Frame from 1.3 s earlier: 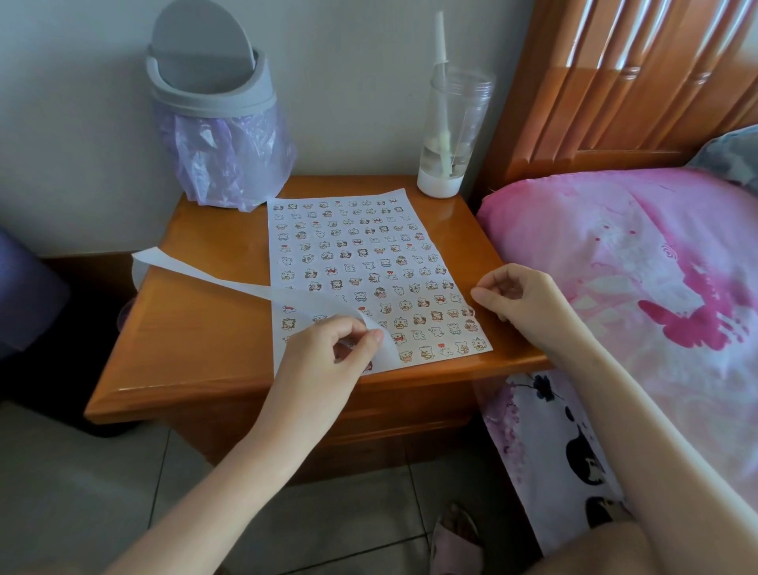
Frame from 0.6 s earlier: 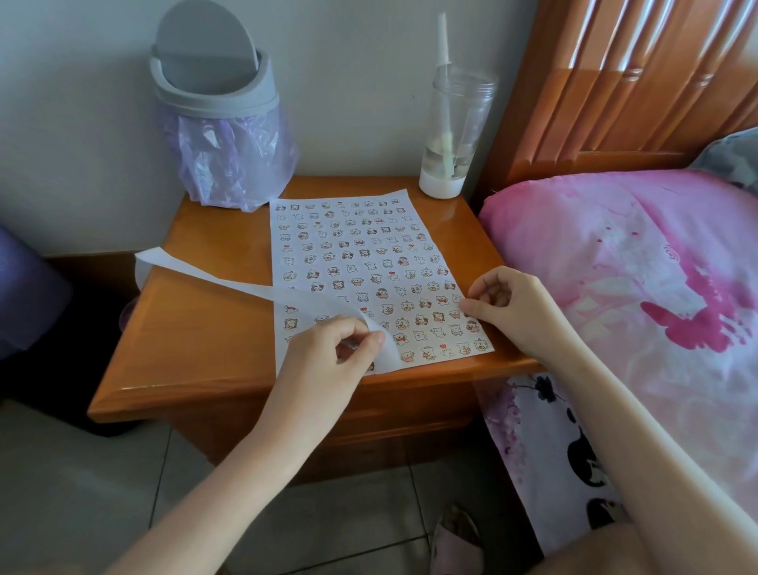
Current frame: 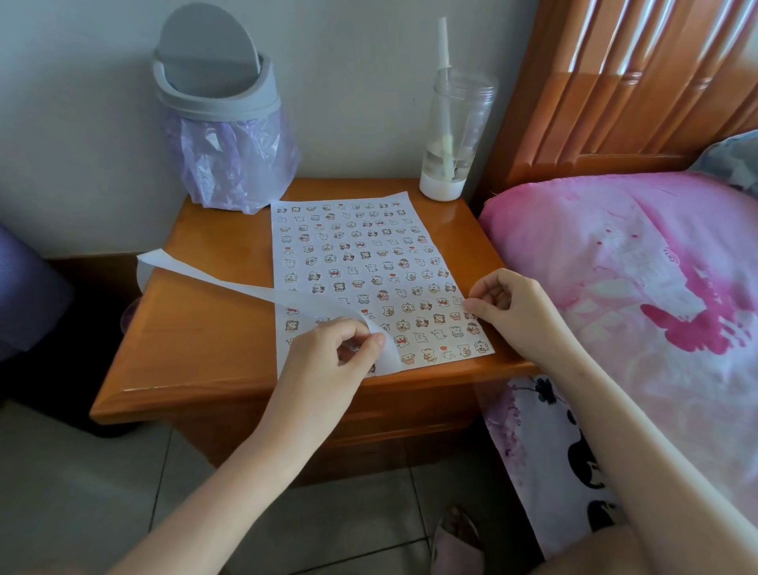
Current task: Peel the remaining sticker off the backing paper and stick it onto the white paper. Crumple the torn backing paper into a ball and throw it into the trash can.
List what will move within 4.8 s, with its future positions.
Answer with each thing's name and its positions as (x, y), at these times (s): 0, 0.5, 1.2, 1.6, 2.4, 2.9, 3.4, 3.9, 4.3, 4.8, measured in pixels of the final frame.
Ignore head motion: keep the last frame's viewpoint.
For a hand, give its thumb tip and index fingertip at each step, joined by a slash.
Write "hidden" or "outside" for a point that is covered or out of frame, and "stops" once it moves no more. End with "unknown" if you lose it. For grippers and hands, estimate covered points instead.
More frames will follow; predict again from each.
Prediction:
translucent white backing paper strip: (282, 296) (280, 294) (260, 299) (331, 257) (346, 235) (326, 262) (359, 230) (326, 301) (371, 279) (350, 236)
left hand: (387, 330)/(388, 342) (383, 326)/(386, 339) (394, 337)/(407, 331) (286, 308)/(267, 227) (338, 235)/(332, 187) (271, 281)/(279, 241) (357, 303)/(365, 281) (302, 149)/(318, 155) (293, 198)/(284, 193) (306, 281)/(321, 273)
right hand: (458, 302)/(467, 296) (473, 292)/(477, 289) (377, 297)/(369, 309) (448, 240)/(435, 252) (311, 217)/(318, 208) (437, 190)/(429, 190) (414, 141)/(397, 143) (319, 231)/(317, 240) (349, 208)/(356, 182) (400, 190)/(351, 162)

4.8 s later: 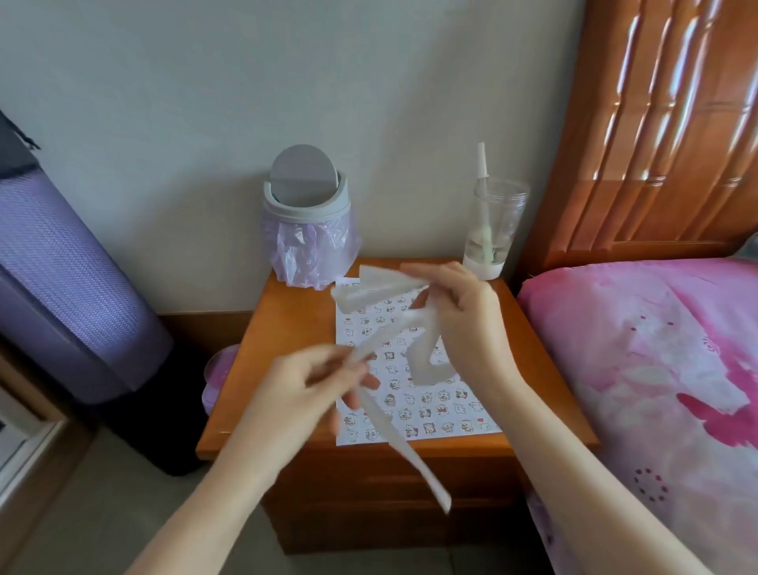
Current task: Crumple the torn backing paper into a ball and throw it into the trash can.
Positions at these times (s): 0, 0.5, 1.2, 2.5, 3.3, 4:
translucent white backing paper strip: (403, 324) (393, 369) (398, 388) (368, 334) (318, 287) (299, 174)
left hand: (368, 359)/(379, 353) (355, 304)/(374, 298) (384, 338)/(385, 289) (367, 336)/(371, 313) (310, 269)/(306, 252) (285, 166)/(283, 161)
right hand: (443, 287)/(405, 266) (408, 337)/(374, 329) (378, 337)/(375, 328) (385, 304)/(363, 301) (323, 320)/(315, 269) (330, 169)/(307, 165)

